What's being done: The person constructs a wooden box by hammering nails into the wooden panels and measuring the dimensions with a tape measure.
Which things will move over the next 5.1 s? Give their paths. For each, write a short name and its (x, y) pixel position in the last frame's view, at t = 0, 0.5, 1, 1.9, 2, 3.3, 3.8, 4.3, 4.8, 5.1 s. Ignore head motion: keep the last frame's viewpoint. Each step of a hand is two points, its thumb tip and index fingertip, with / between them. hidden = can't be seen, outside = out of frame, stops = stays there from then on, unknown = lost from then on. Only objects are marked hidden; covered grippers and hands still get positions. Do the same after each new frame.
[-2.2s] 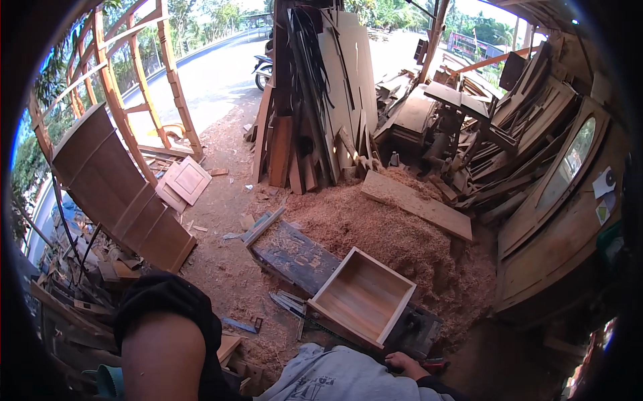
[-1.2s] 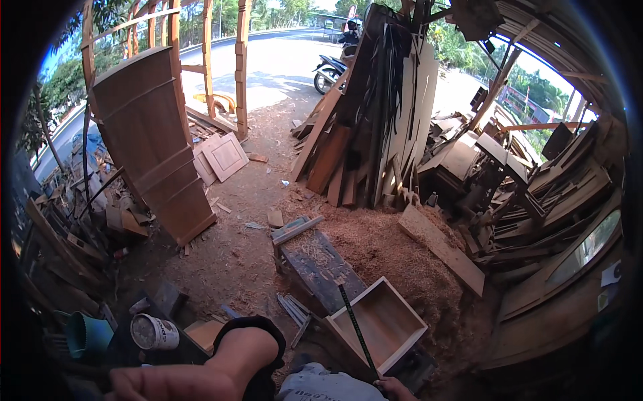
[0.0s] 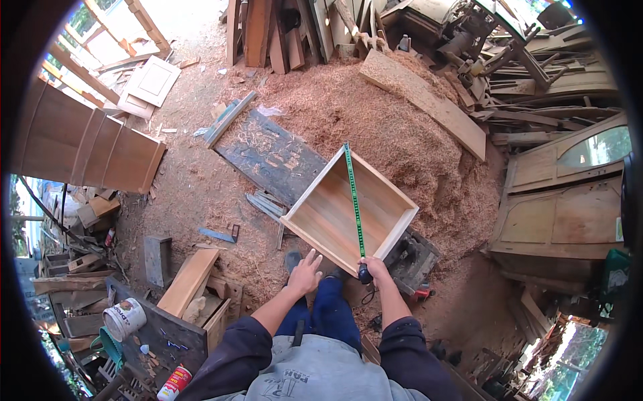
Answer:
black tape measure with green blade: (365, 273) (363, 275) (370, 304) (366, 304) (365, 304) (276, 264) (267, 245) (262, 236) stops
right hand: (363, 259)/(360, 262) (362, 261)/(359, 265) (372, 291)/(370, 292) (369, 292)/(367, 289) (369, 292)/(367, 289) (398, 220)/(393, 220) (392, 216)/(387, 218) stops

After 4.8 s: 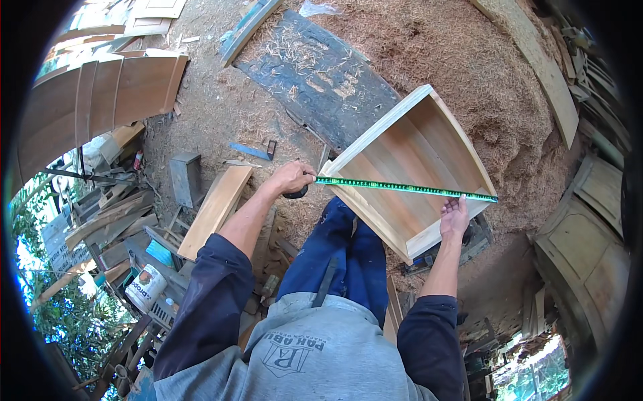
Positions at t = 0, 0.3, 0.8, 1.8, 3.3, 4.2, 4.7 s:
black tape measure with green blade: (295, 187) (296, 190) (299, 187) (354, 259) (204, 329) (196, 305) (192, 305)
left hand: (313, 180)/(312, 179) (313, 180)/(314, 178) (316, 178)/(316, 178) (372, 260)/(381, 245) (208, 312)/(182, 294) (199, 291)/(182, 280) (198, 291)/(182, 282)
right hand: (465, 196)/(456, 194) (464, 197)/(455, 195) (463, 189)/(455, 187) (448, 224)/(442, 219) (326, 269)/(328, 262) (360, 252)/(365, 246) (355, 267)/(358, 261)

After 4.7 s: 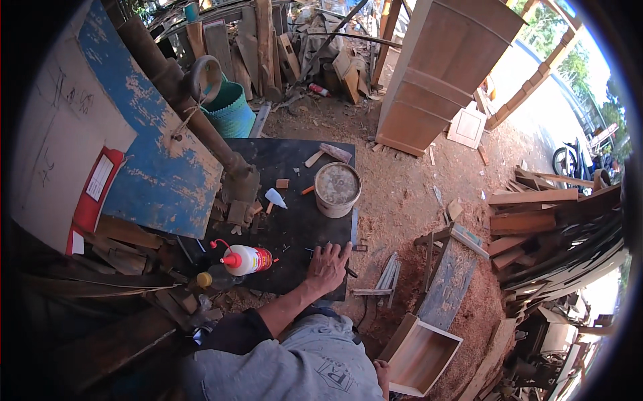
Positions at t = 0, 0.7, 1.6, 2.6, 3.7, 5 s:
small grey wooden stool: (323, 160) (323, 160) (323, 160) (312, 167) (344, 115) (344, 115)
teal woven basket bag: (227, 108) (227, 108) (227, 108) (227, 108) (214, 105) hidden
left hand: (340, 263)/(349, 244) (382, 319)/(388, 302) (364, 124)/(353, 118) (244, 165)/(233, 160) (258, 145)/(243, 146) (371, 75)/(354, 74)
right hand: (375, 362)/(374, 360) (383, 354)/(381, 353) (420, 179)/(419, 180) (317, 157)/(317, 155) (211, 76)/(206, 65) unknown

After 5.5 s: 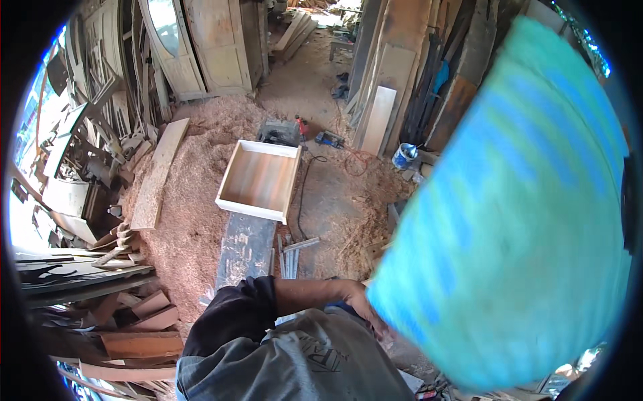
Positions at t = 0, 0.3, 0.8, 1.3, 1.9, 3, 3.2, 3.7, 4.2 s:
teal woven basket bag: hidden hidden (394, 66) (366, 67) (349, 33) (376, 40) stops
left hand: (386, 335)/(390, 339) (342, 250)/(346, 245) (302, 151)/(295, 152) (304, 146)/(303, 150) (289, 48)/(289, 49) (316, 33)/(315, 35) (319, 28)/(318, 30) stops

